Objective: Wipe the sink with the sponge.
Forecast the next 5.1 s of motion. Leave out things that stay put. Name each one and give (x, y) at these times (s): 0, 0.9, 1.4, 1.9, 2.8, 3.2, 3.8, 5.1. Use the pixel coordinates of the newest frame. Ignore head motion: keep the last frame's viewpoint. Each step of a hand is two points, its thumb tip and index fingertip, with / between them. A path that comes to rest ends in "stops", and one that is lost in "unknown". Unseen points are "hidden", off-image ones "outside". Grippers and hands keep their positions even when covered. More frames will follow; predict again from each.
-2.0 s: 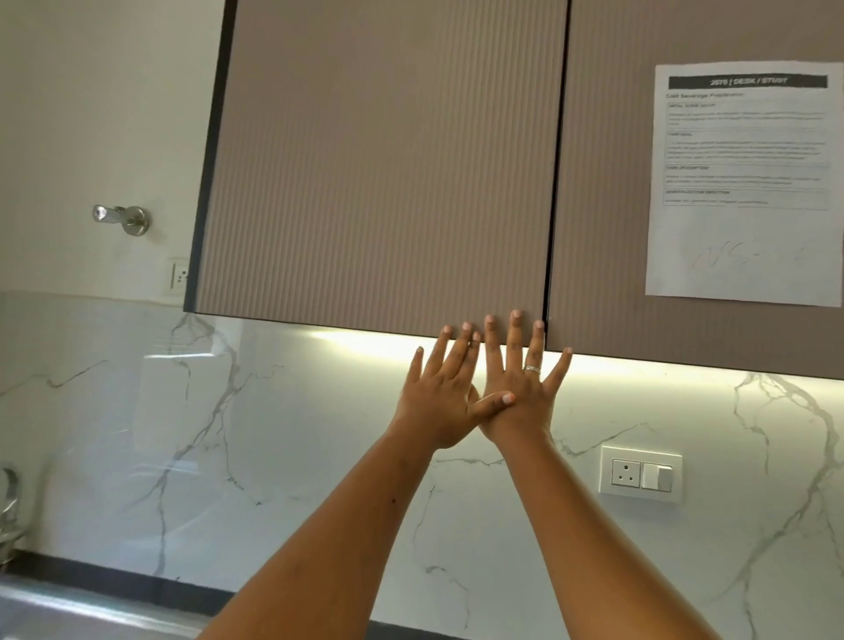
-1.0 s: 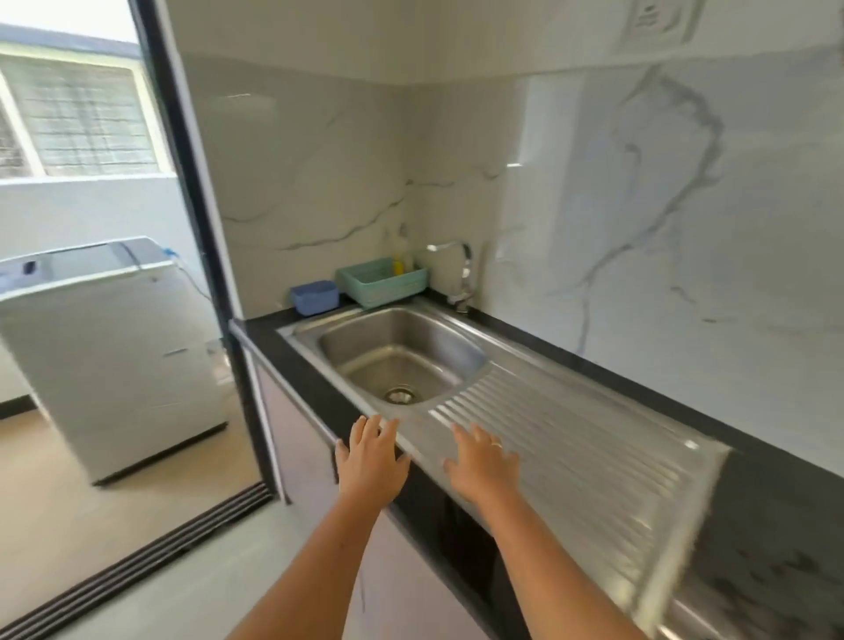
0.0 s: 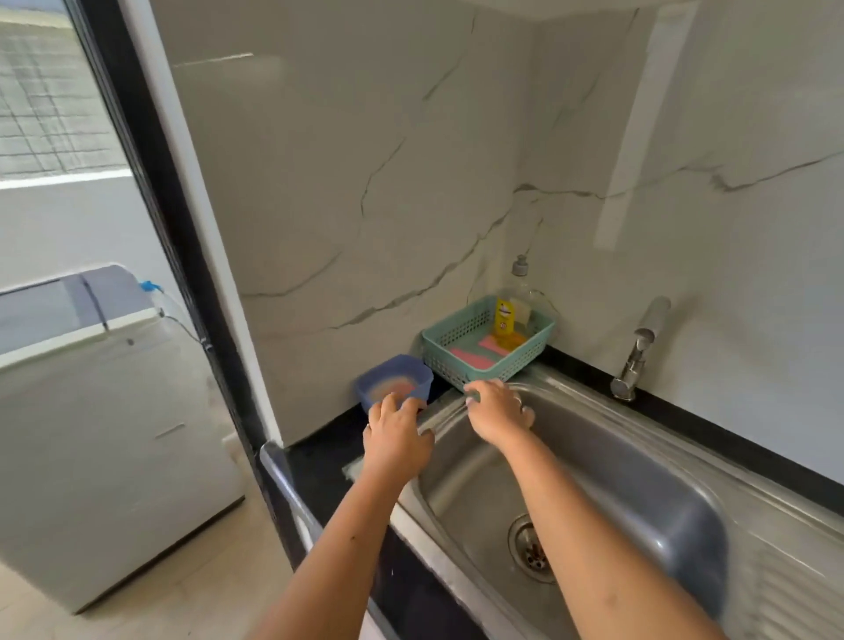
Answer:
pink sponge cloth: (470, 358) (466, 358) (459, 342) (503, 328) (784, 597) outside outside outside
left hand: (429, 423)/(419, 394) (436, 338)/(449, 333) (437, 336)/(448, 328) (494, 336)/(493, 328) (749, 570)/(765, 543) outside outside (725, 523)/(718, 492)
right hand: (473, 391)/(466, 384) (475, 368)/(484, 354) (477, 341)/(474, 343) (523, 323)/(524, 312) (797, 602)/(803, 583) outside outside (809, 542)/outside

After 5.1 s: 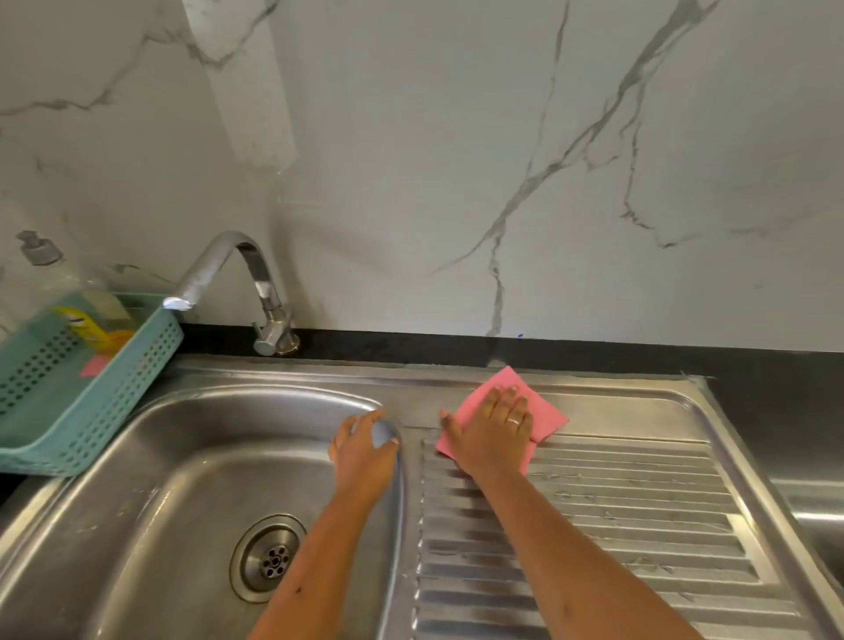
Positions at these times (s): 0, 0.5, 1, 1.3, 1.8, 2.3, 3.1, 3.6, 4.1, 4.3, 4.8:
pink sponge cloth: (502, 420) (421, 418) (451, 444) (534, 458) (718, 485) (654, 501) (444, 498) (662, 520) (749, 548) (741, 555) (592, 538)
left hand: (387, 438)/(380, 408) (374, 441)/(371, 416) (402, 451)/(400, 426) (458, 457)/(454, 431) (517, 466)/(514, 439) (470, 473)/(468, 448) (396, 505)/(401, 478) (489, 514)/(503, 491) (501, 538)/(514, 511) (471, 541)/(481, 512) (462, 540)/(473, 511)
right hand: (448, 409)/(504, 385) (384, 431)/(393, 392) (430, 462)/(417, 432) (518, 470)/(502, 436) (683, 474)/(680, 451) (598, 485)/(603, 464) (421, 541)/(422, 528) (625, 520)/(619, 476) (689, 537)/(716, 547) (687, 525)/(707, 534) (540, 514)/(594, 482)

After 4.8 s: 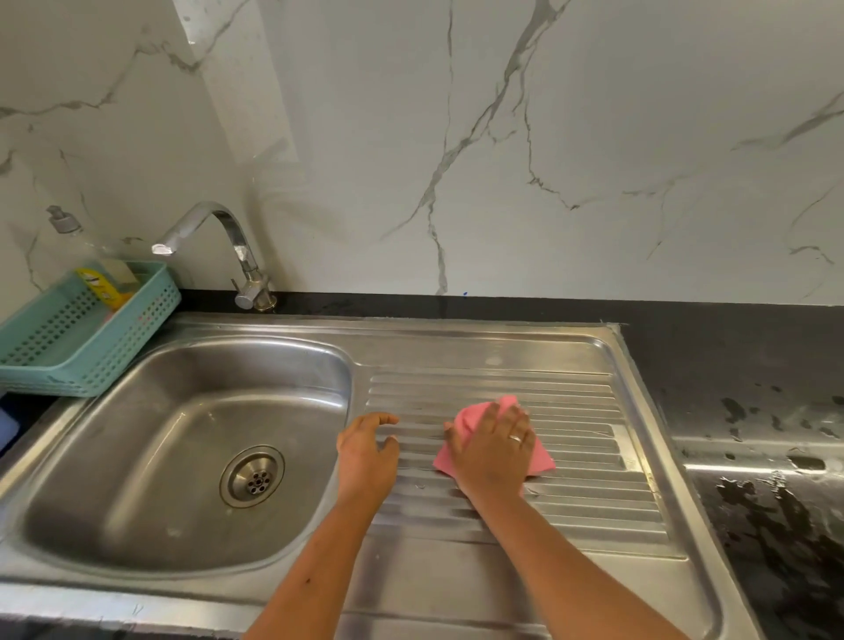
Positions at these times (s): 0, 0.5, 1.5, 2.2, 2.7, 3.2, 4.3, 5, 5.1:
pink sponge cloth: (494, 441) (363, 440) (603, 457) (507, 466) (601, 475) (561, 477) (654, 540) (539, 482) (495, 480)
left hand: (386, 437)/(397, 417) (316, 452)/(326, 428) (479, 462)/(493, 448) (432, 464)/(444, 446) (480, 453)/(493, 439) (472, 465)/(482, 449) (506, 470)/(519, 458) (408, 461)/(419, 446) (387, 461)/(398, 443)
right hand: (452, 421)/(503, 401) (322, 438)/(350, 403) (584, 448)/(605, 427) (463, 466)/(494, 428) (566, 463)/(620, 457) (499, 466)/(543, 430) (634, 490)/(639, 484) (500, 463)/(511, 442) (451, 461)/(459, 439)

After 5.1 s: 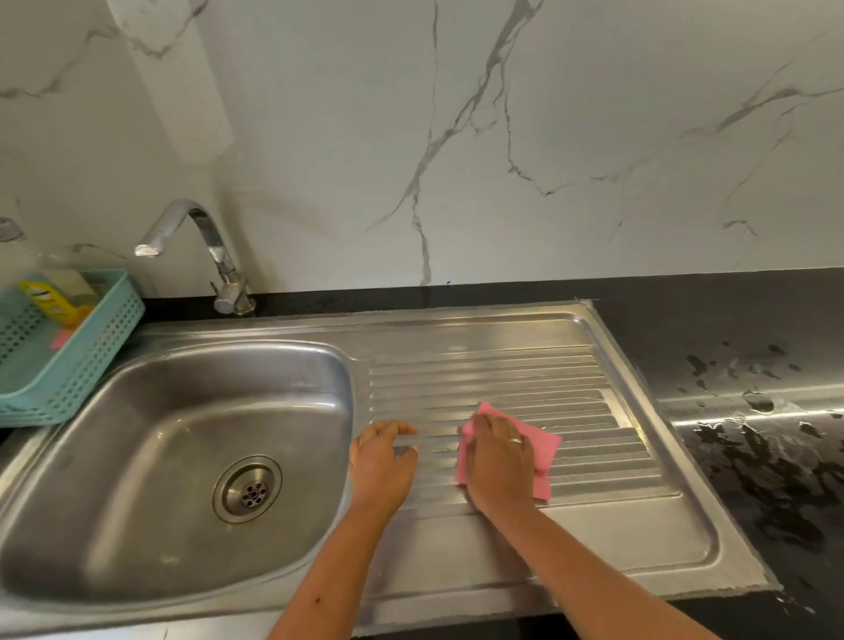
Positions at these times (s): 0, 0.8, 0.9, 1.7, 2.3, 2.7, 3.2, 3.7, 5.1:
pink sponge cloth: (506, 453) (502, 462) (552, 460) (491, 485) (418, 499) (595, 491) (643, 498) (505, 501) (658, 520)
left hand: (405, 448)/(413, 429) (418, 445)/(425, 422) (441, 443)/(450, 421) (388, 446)/(396, 423) (355, 469)/(361, 442) (457, 479)/(460, 457) (505, 503)/(510, 482) (389, 510)/(392, 487) (539, 499)/(542, 474)
right hand: (463, 441)/(467, 420) (476, 454)/(472, 437) (519, 448)/(515, 429) (451, 467)/(461, 457) (380, 498)/(384, 484) (565, 475)/(568, 464) (623, 480)/(649, 475) (470, 509)/(461, 482) (662, 486)/(668, 483)

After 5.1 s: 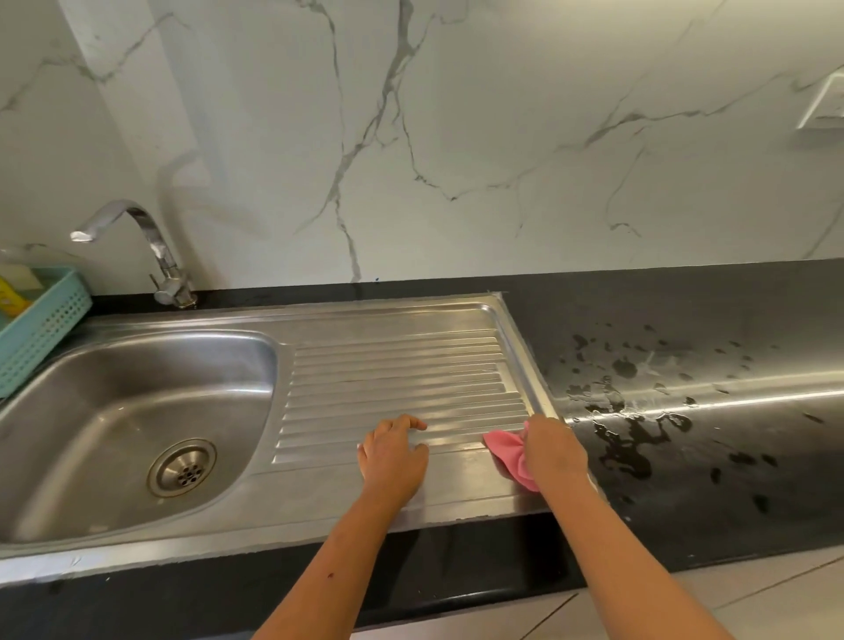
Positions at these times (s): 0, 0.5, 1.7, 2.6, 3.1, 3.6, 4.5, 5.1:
pink sponge cloth: (521, 458) (519, 438) (212, 514) (409, 501) (550, 448) (503, 347) (345, 317) (256, 336)
left hand: (417, 440)/(423, 421) (410, 443)/(413, 425) (121, 514)/(135, 489) (298, 464)/(314, 445) (399, 420)/(412, 406) (417, 349)/(423, 339) (316, 338)/(316, 328) (272, 367)/(268, 355)
right hand: (523, 428)/(532, 429) (522, 420)/(522, 419) (187, 491)/(218, 475) (398, 480)/(408, 478) (553, 440)/(550, 432) (498, 345)/(509, 349) (335, 315)/(333, 311) (261, 342)/(258, 341)

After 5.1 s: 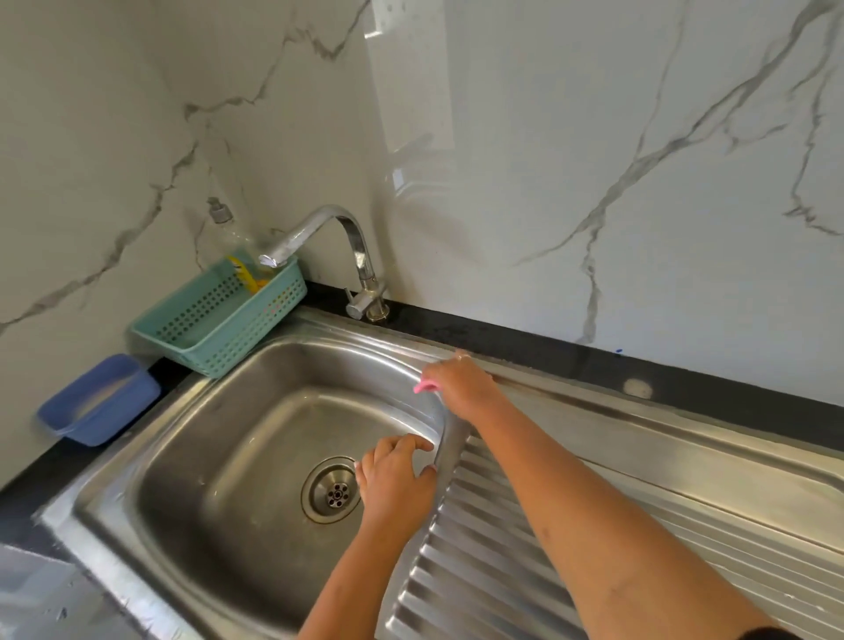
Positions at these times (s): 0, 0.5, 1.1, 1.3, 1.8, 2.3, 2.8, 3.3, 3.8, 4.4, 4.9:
pink sponge cloth: (430, 385) (563, 459) (499, 560) (417, 633) outside outside (266, 555) (316, 462) (331, 436) (234, 423) (155, 321)
left hand: (429, 460)/(430, 435) (437, 522)/(443, 496) (389, 603)/(397, 561) outside/(327, 581) outside outside (252, 518)/(241, 510) (296, 419)/(304, 409) (293, 411)/(282, 396) (192, 378)/(193, 372) (132, 330)/(119, 310)
right hand: (433, 397)/(431, 391) (570, 474)/(550, 457) (469, 585)/(463, 547) outside/(379, 593) outside outside (255, 486)/(237, 488) (349, 398)/(364, 369) (327, 428)/(334, 402) (230, 413)/(239, 366) (156, 312)/(152, 309)

